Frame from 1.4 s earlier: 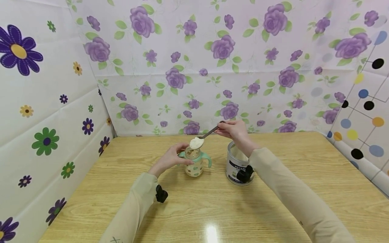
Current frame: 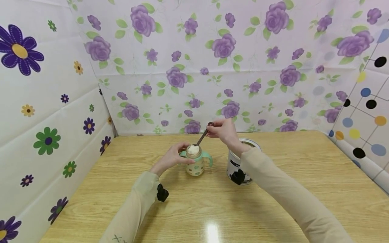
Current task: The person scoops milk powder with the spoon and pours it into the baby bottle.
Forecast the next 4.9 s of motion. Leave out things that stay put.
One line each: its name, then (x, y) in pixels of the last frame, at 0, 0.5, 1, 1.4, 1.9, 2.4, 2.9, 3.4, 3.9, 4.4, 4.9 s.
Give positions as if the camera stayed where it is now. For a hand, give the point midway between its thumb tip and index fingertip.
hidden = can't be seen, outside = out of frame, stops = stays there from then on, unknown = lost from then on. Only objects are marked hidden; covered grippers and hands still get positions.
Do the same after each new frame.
dark brown long-handled spoon: (201, 138) (202, 141) (202, 142) (202, 144) (203, 144) (202, 144) (203, 143) (202, 142) (204, 136) (215, 128) (231, 123)
left hand: (192, 153) (192, 153) (192, 153) (193, 153) (192, 154) (192, 153) (192, 153) (193, 153) (192, 153) (192, 150) (194, 140)
right hand: (204, 127) (206, 129) (206, 131) (207, 134) (209, 134) (209, 134) (208, 134) (208, 133) (210, 127) (224, 119) (240, 114)

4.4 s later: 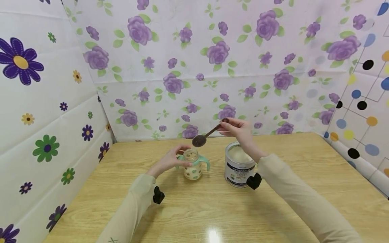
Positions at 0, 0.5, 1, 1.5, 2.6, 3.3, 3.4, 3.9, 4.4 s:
dark brown long-handled spoon: (211, 132) (226, 126) (239, 127) (246, 131) (246, 143) (245, 149) stops
left hand: (189, 154) (191, 144) (206, 140) (222, 145) (233, 153) stops
right hand: (219, 122) (235, 117) (246, 117) (250, 119) (246, 130) (243, 138) stops

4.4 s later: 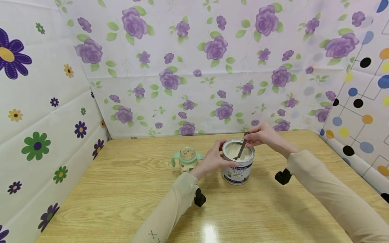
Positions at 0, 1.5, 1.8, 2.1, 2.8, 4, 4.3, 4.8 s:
dark brown long-handled spoon: (242, 148) (245, 140) (245, 140) (245, 142) (246, 141) (248, 137) (249, 133) (241, 127)
left hand: (230, 151) (230, 151) (230, 151) (230, 151) (230, 151) (225, 147) (220, 141) (207, 133)
right hand: (240, 137) (249, 130) (250, 129) (249, 130) (251, 129) (254, 127) (256, 123) (249, 117)

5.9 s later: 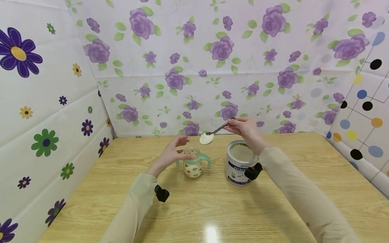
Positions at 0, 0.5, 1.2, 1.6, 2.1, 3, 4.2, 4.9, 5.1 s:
dark brown long-handled spoon: (217, 130) (209, 133) (204, 136) (202, 137) (199, 140) (199, 143) stops
left hand: (188, 145) (190, 152) stops
right hand: (226, 119) (216, 122) (210, 124) (207, 125) (203, 129) (204, 134) (207, 136) stops

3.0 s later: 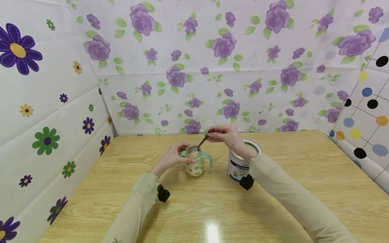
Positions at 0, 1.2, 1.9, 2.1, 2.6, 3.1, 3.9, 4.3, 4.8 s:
dark brown long-handled spoon: (201, 142) (203, 145) (203, 144) (203, 144) (204, 141) (205, 137) (221, 126) (239, 122) (250, 124)
left hand: (192, 153) (192, 153) (193, 153) (192, 153) (193, 153) (192, 153) (191, 147) (195, 140) (212, 141)
right hand: (206, 133) (209, 135) (209, 135) (209, 135) (209, 133) (212, 127) (231, 116) (248, 112) (257, 113)

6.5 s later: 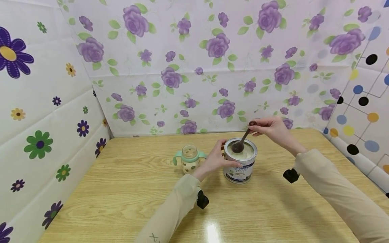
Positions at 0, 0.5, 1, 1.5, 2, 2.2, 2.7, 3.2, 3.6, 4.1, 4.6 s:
dark brown long-handled spoon: (244, 136) (244, 137) (243, 137) (240, 142) (239, 145) (240, 145) (240, 147) (241, 147) (243, 147) (244, 145) (248, 141)
right hand: (246, 126) (246, 126) (244, 129) (241, 135) (239, 137) (239, 138) (241, 138) (242, 137) (244, 136) (249, 134) (254, 131)

